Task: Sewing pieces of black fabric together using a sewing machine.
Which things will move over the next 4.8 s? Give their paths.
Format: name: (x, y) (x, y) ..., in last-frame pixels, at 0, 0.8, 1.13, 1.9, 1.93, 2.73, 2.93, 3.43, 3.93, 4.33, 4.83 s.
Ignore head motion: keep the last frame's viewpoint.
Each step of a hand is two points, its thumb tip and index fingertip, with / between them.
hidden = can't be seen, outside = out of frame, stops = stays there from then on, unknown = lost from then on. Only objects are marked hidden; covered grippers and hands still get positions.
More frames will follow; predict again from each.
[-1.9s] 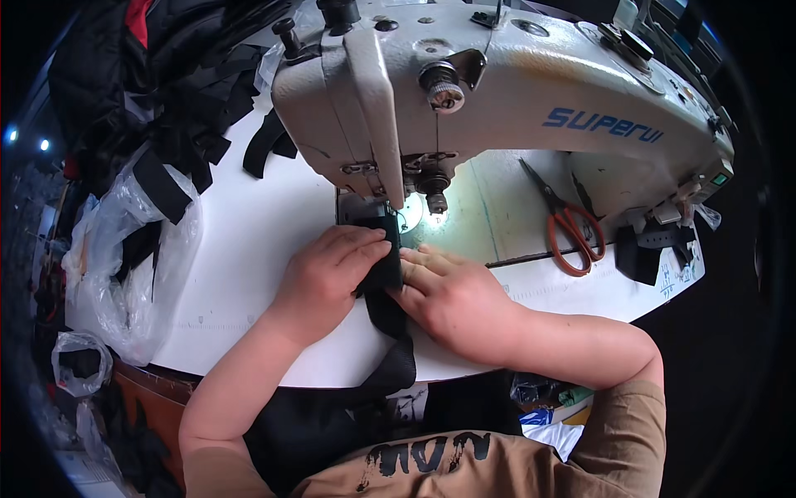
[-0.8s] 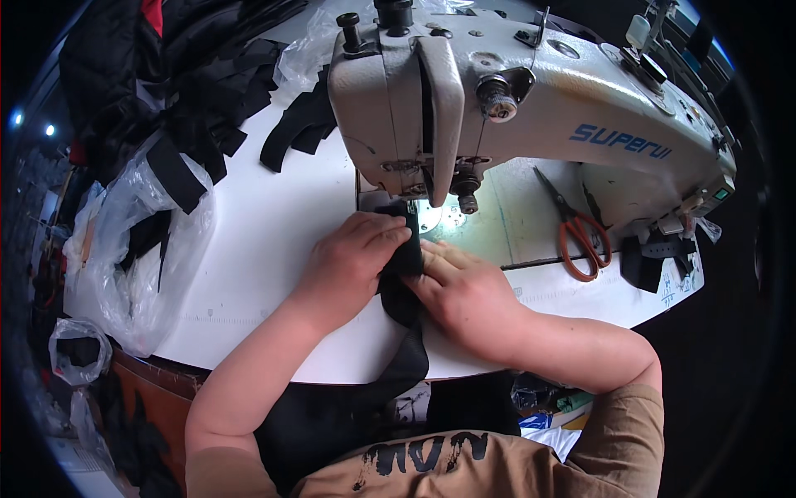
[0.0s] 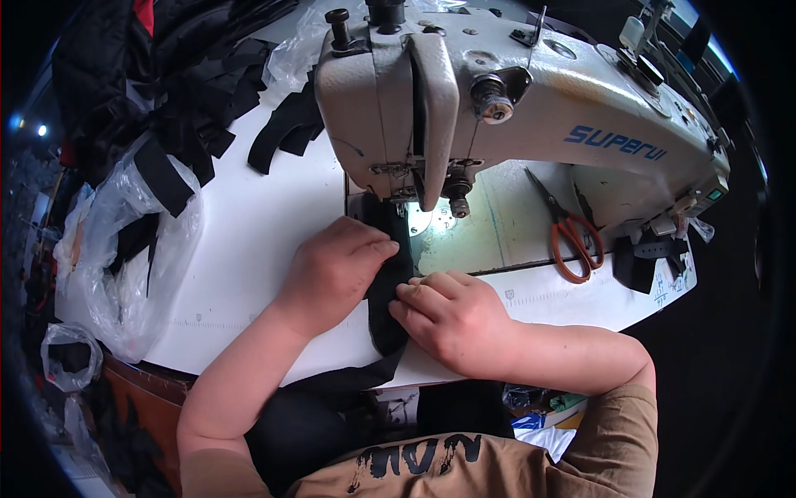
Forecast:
long black fabric strip: (388, 311) (392, 294) (388, 285) (385, 245) (384, 246) (386, 252) (384, 243) (383, 241) (383, 249) stops
small black fabric patch: hidden hidden hidden hidden hidden hidden (141, 255) (141, 255) (154, 269) (159, 252) (160, 275)
left hand: (374, 257)/(391, 246) (379, 249)/(384, 219) (382, 257)/(384, 228) (376, 321)/(367, 307) (376, 321)/(368, 310) (379, 308)/(361, 315) (359, 293)/(341, 297) (153, 256)/(153, 266) (149, 267)/(144, 247) (171, 251)/(170, 252) (164, 261)/(157, 242)
right hand: (421, 330)/(400, 308) (420, 325)/(395, 298) (421, 324)/(394, 295) (411, 316)/(403, 300) (411, 319)/(407, 306) (426, 324)/(417, 317) (444, 324)/(424, 320) (444, 323)/(424, 321) (442, 325)/(421, 323) (443, 325)/(418, 322) (427, 327)/(417, 322)

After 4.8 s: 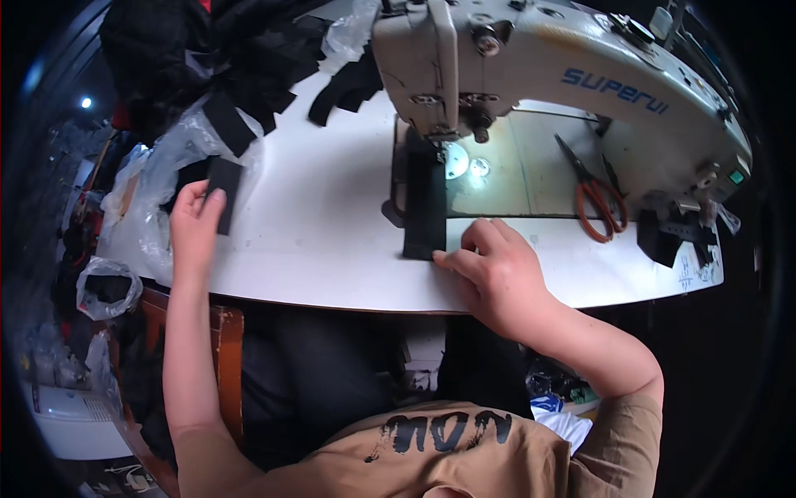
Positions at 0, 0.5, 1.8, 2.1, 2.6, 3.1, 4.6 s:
long black fabric strip: (425, 193) (428, 176) (428, 173) (427, 172) (430, 172) (439, 176) (446, 116)
small black fabric patch: (223, 194) (436, 226) (438, 231) (438, 228) (437, 228) (439, 181) hidden
left hand: (224, 194)/(219, 179) (424, 226)/(433, 199) (429, 238)/(435, 199) (432, 238)/(434, 201) (430, 245)/(433, 200) (434, 197)/(427, 163) (462, 194)/(459, 188)
right hand: (459, 268)/(450, 260) (462, 276)/(449, 264) (477, 284)/(455, 270) (476, 284)/(451, 261) (474, 281)/(448, 263) (477, 222)/(453, 210) (505, 199)/(493, 194)

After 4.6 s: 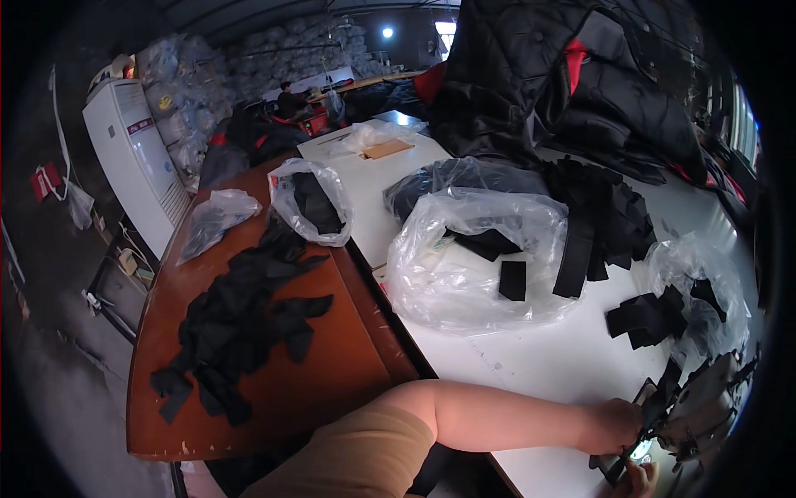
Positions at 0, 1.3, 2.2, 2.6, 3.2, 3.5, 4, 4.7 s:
long black fabric strip: (659, 396) (657, 397) (654, 413) (626, 439) (623, 439) (627, 434) (628, 421) (635, 369)
left hand: (614, 453)/(615, 446) (615, 451)/(616, 446) (608, 454)/(611, 455) (603, 443)/(613, 439) (602, 442)/(611, 440) (606, 431)/(620, 430) (605, 426)/(624, 424) (602, 434)/(615, 432)
right hand: (628, 479)/(627, 470) (627, 482)/(626, 472) (622, 483)/(621, 472) (616, 486)/(617, 468) (608, 484)/(616, 458) (611, 482)/(624, 451) (616, 481)/(630, 449) (616, 483)/(625, 458)

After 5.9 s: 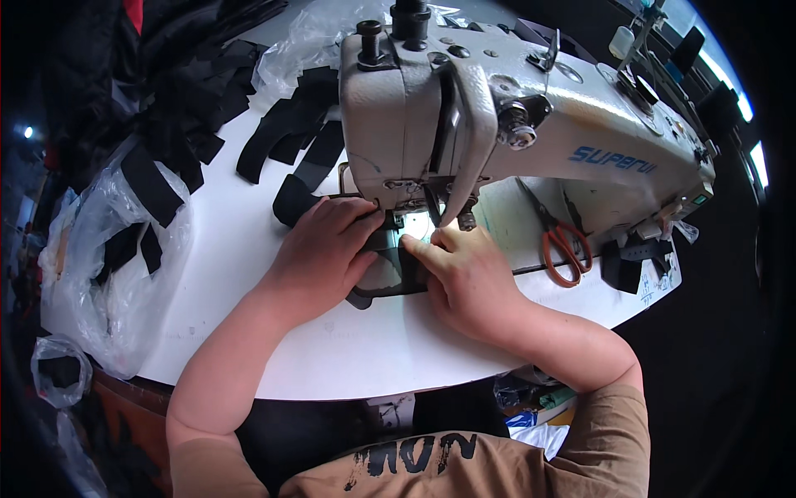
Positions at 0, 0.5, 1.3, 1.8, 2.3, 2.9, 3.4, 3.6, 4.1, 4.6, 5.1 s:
long black fabric strip: (298, 193) (281, 187) (379, 333) (381, 318) (383, 315) (426, 246) (429, 226) (427, 219) (411, 199) (401, 190) (272, 261)
left hand: (366, 257)/(377, 219) (345, 242)/(343, 208) (370, 307)/(378, 285) (375, 264)/(376, 231) (374, 248)/(375, 214) (368, 267)/(376, 249) (356, 252)/(358, 211) (350, 247)/(357, 212) (354, 191)/(347, 156) (238, 181)/(228, 171) (203, 301)/(200, 295)
right hand: (442, 272)/(408, 238) (433, 262)/(411, 244) (411, 340)/(391, 327) (417, 331)/(393, 314) (417, 323)/(393, 304) (454, 262)/(455, 260) (451, 232)/(452, 228) (452, 224)/(453, 222) (451, 223)/(451, 218) (433, 220)/(444, 196) (450, 195)/(455, 184)

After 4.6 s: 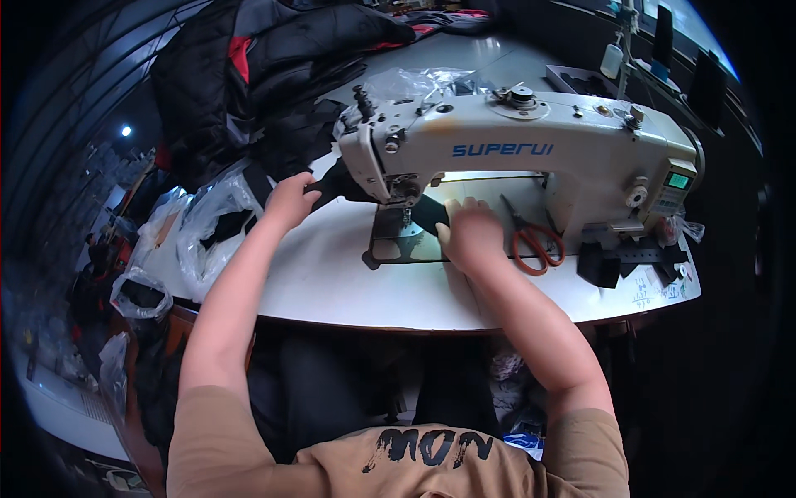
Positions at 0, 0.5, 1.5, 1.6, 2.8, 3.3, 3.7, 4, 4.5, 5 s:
long black fabric strip: (423, 208) (329, 239) (260, 195) (262, 192) hidden hidden hidden hidden hidden hidden
long black fabric strip: hidden hidden hidden hidden hidden hidden hidden hidden (171, 359) (254, 304)
left hand: (318, 194)/(312, 188) (281, 253)/(280, 251) (188, 166)/(195, 180) (195, 155)/(201, 169) (240, 241)/(240, 239) (252, 233)/(245, 233) (235, 234)/(237, 237) (269, 264)/(267, 255) (155, 350)/(154, 350) (239, 276)/(245, 286)
right hand: (443, 229)/(452, 212) (454, 210)/(459, 203) (452, 222)/(457, 220) (451, 224)/(456, 221) (445, 236)/(446, 234) (444, 237)/(445, 234) (448, 237)/(449, 234) (462, 229)/(460, 226) (446, 229)/(447, 228) (410, 259)/(398, 253)

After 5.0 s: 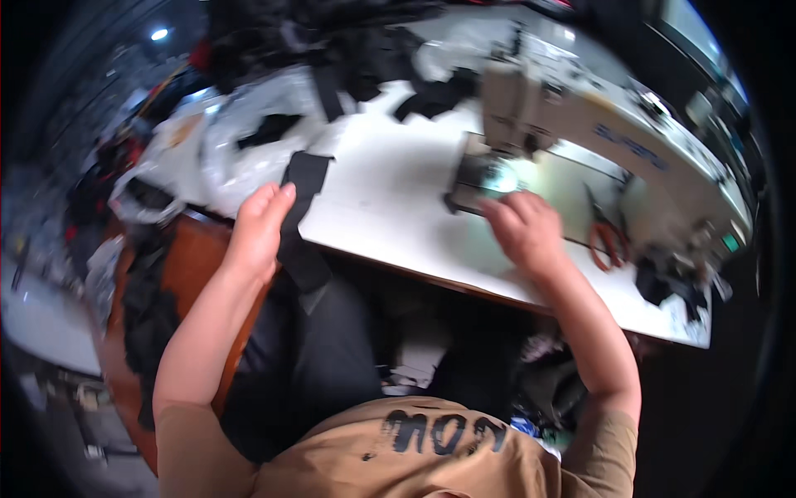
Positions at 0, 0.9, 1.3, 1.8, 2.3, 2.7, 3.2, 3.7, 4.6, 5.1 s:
long black fabric strip: (296, 224) (455, 243) (471, 259) (466, 259) stops
short black fabric strip: hidden (431, 99) (431, 99) (418, 107) (488, 187) (492, 176) (498, 186) (496, 176) (498, 174) (492, 170)
left hand: (284, 186)/(290, 199) (441, 221)/(444, 225) (439, 145)/(431, 143) (410, 129)/(394, 107) (439, 206)/(452, 190) (447, 214)/(461, 203) (460, 205)/(479, 197) (458, 200)/(475, 189) (460, 201)/(478, 186) (466, 198)/(479, 181)
right hand: (491, 216)/(484, 206) (478, 238)/(475, 223) (486, 249)/(468, 221) (491, 254)/(472, 224) (489, 236)/(478, 210) (483, 240)/(476, 208) (483, 248)/(485, 236) (478, 249)/(480, 235) (480, 243)/(483, 232) (482, 244)/(478, 222)

